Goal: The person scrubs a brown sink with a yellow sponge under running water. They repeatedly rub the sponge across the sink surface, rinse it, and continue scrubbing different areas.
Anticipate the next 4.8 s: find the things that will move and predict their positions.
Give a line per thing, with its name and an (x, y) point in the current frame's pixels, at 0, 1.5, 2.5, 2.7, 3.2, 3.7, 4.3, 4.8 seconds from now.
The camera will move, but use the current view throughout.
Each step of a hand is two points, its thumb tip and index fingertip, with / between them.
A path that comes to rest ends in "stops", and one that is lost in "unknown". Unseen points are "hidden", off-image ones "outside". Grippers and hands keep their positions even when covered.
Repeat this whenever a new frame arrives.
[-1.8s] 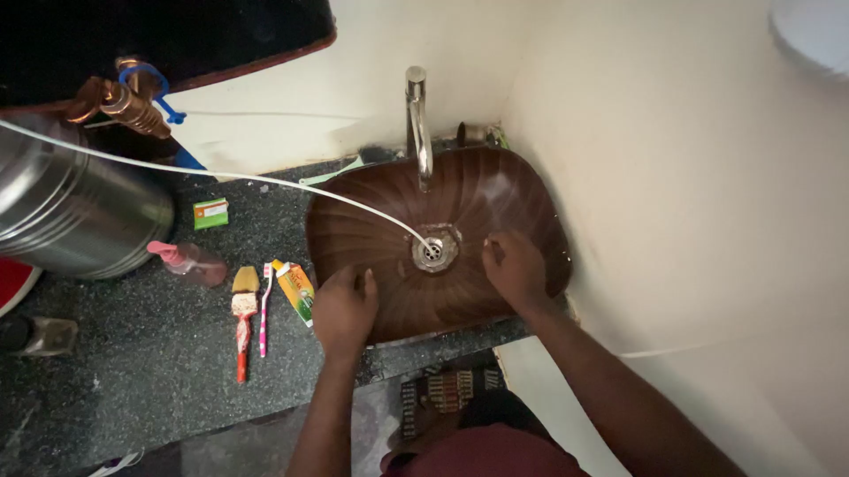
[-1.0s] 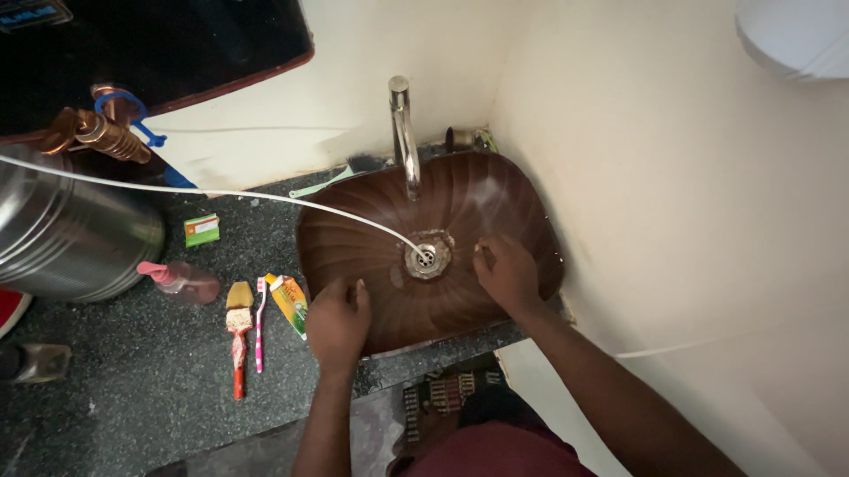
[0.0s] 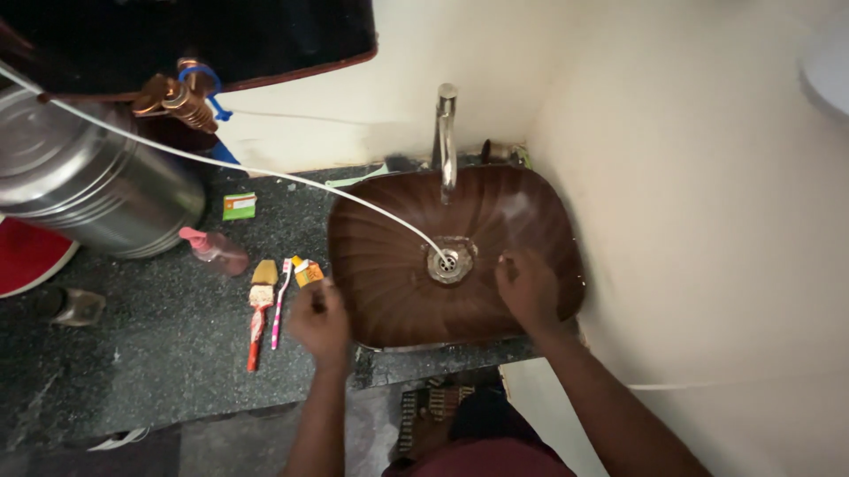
paintbrush with red-orange handle: (260, 310) (439, 296) (505, 280) (505, 280) (504, 285) (510, 289) (499, 276) (420, 259)
thin white plastic tube: (232, 166) (232, 166) (232, 166) (261, 156) (296, 136) (323, 96) (309, 110) (309, 110)
left hand: (327, 284)/(326, 286) (454, 335)/(449, 328) (399, 211)/(387, 219) (397, 213)/(397, 217) (413, 161)/(416, 163) (438, 117)/(434, 118) (408, 203)/(400, 191) (370, 266)/(366, 258)
right hand: (502, 262)/(506, 255) (450, 329)/(432, 302) (499, 287)/(504, 276) (496, 289)/(501, 277) (494, 291)/(498, 280) (497, 295)/(501, 283) (491, 288)/(496, 275) (421, 269)/(421, 259)

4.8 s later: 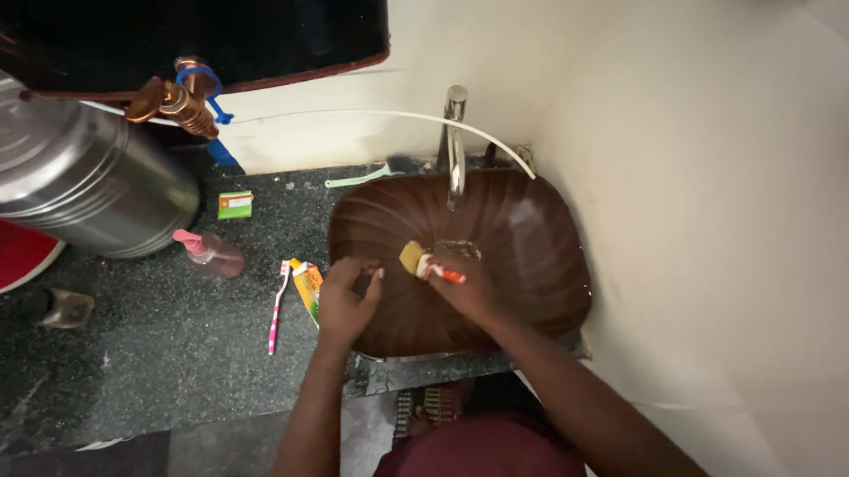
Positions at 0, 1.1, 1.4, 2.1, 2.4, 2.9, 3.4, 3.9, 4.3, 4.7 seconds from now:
paintbrush with red-orange handle: (431, 268) (446, 237) (425, 239) (384, 233) (392, 220) (376, 225) (405, 220) (415, 274) (408, 281) (406, 284)
left hand: (379, 274)/(374, 266) (358, 265)/(357, 274) (354, 263)/(356, 271) (350, 262)/(350, 269) (354, 264)/(353, 269) (352, 264)/(352, 269) (344, 265)/(345, 270) (164, 251)/(172, 264) (168, 222)/(193, 237) (172, 230)/(195, 240)
right hand: (430, 276)/(429, 266) (445, 249)/(449, 240) (429, 261)/(429, 243) (387, 251)/(383, 242) (393, 235)/(391, 221) (379, 248)/(373, 230) (403, 233)/(401, 221) (412, 284)/(407, 269) (408, 301)/(402, 283) (407, 305)/(401, 284)

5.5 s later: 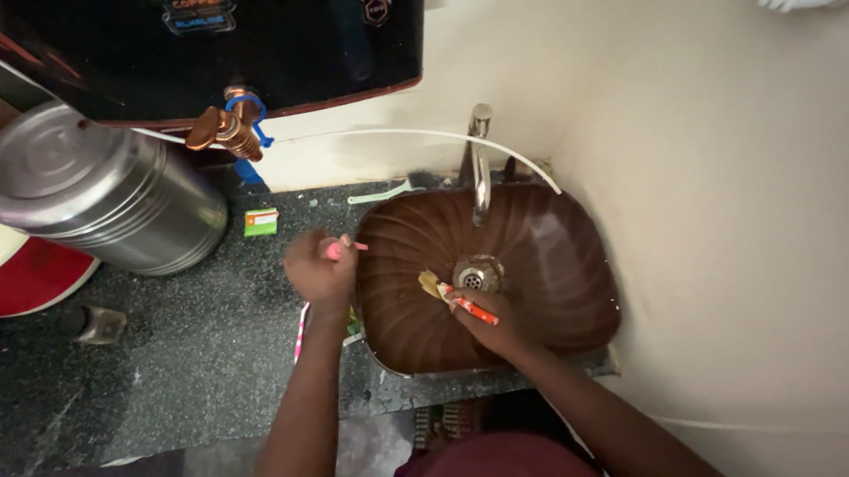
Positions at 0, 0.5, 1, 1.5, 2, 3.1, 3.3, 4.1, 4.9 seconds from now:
paintbrush with red-orange handle: (456, 298) (468, 291) (463, 298) (468, 289) (469, 289) (433, 289) (427, 291) (421, 305) (419, 265)
pink soap pump bottle: (326, 260) (347, 260) (352, 260) (354, 258) (352, 256) (347, 261) stops
left hand: (348, 236)/(332, 238) (369, 236)/(348, 244) (375, 238)/(350, 245) (376, 236)/(352, 251) (376, 235)/(347, 247) (367, 239)/(346, 254) (371, 246)/(345, 258) (375, 243)/(343, 258) (368, 245)/(342, 256)
right hand: (452, 308)/(448, 296) (469, 293)/(458, 288) (475, 286)/(469, 289) (473, 284)/(466, 283) (473, 281)/(466, 283) (435, 285)/(434, 280) (429, 288)/(426, 288) (422, 304)/(420, 303) (418, 265)/(412, 262)

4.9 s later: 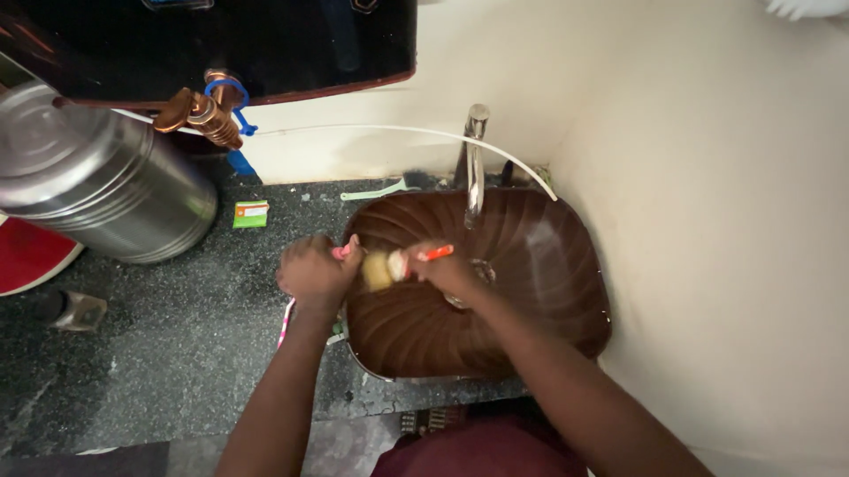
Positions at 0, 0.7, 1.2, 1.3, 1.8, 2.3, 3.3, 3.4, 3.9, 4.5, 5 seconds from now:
paintbrush with red-orange handle: (406, 264) (401, 246) (392, 276) (400, 271) (400, 257) (397, 269) (391, 249) (422, 237) (428, 254) (398, 293) (429, 263)
right hand: (404, 264)/(399, 261) (399, 250)/(398, 244) (395, 280)/(391, 279) (395, 268)/(395, 268) (402, 260)/(400, 257) (399, 277)/(397, 267) (389, 263)/(386, 246) (414, 248)/(417, 242) (427, 264)/(427, 253) (402, 292)/(394, 291) (426, 265)/(424, 257)

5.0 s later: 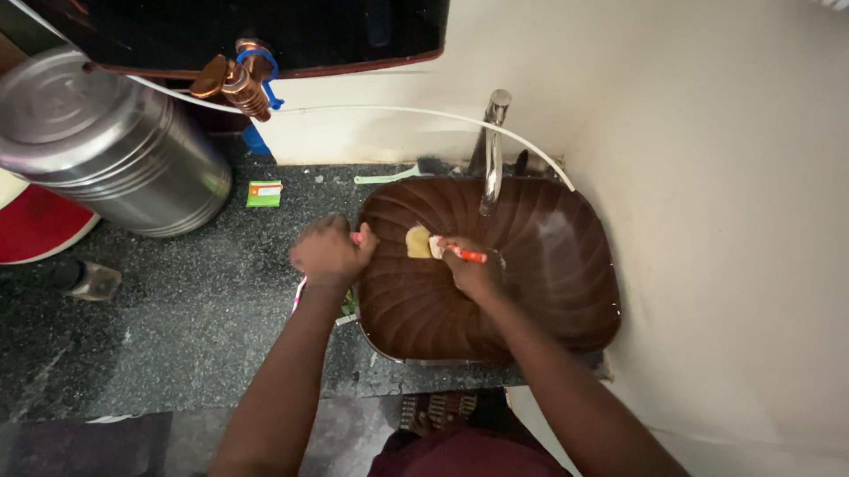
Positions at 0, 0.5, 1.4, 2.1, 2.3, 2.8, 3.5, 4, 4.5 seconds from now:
paintbrush with red-orange handle: (444, 248) (439, 267) (441, 286) (425, 291) (416, 300) (417, 299) (412, 279) (414, 275) (449, 239)
pink soap pump bottle: (348, 245) (311, 240) (259, 257) stops
left hand: (364, 227)/(343, 240) (317, 213)/(318, 227) (235, 244)/(209, 243) (334, 270)/(343, 262) (334, 271)/(347, 262) (344, 270)/(352, 264) (347, 264)/(350, 255) stops
right hand: (442, 249)/(440, 242) (435, 275)/(437, 265) (441, 293)/(439, 284) (424, 291)/(418, 288) (413, 301)/(411, 300) (414, 302)/(410, 303) (405, 280)/(405, 277) (412, 278)/(406, 274) (448, 255)/(457, 254)

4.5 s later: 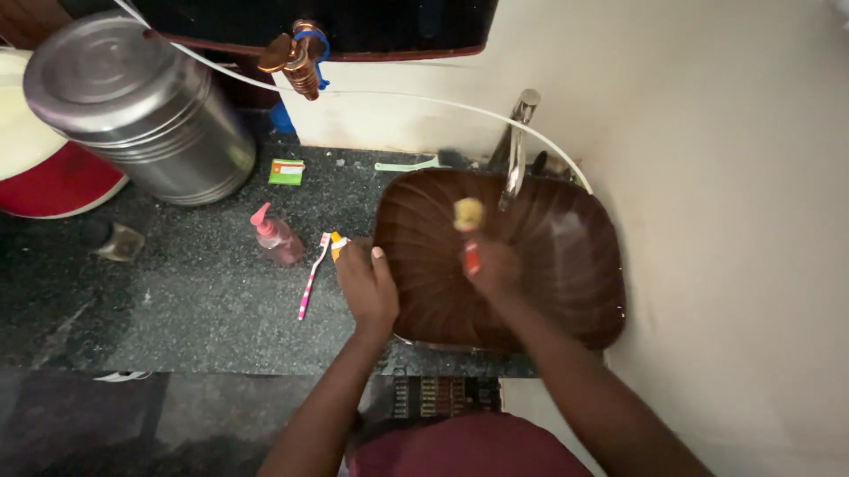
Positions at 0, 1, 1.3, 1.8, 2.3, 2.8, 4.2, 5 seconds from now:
paintbrush with red-orange handle: (470, 236) (553, 241) (417, 252) (527, 225) (542, 227) (532, 220) (566, 222) (560, 228)
left hand: (377, 250)/(370, 243) (405, 260)/(405, 260) (407, 260)/(407, 258) (417, 261)/(410, 262) stops
right hand: (467, 251)/(475, 250) (545, 239)/(547, 239) (420, 267)/(417, 247) (516, 228)/(519, 221) (532, 241)/(536, 230) (527, 230)/(531, 209) (547, 234)/(552, 220) (543, 235)/(551, 220)

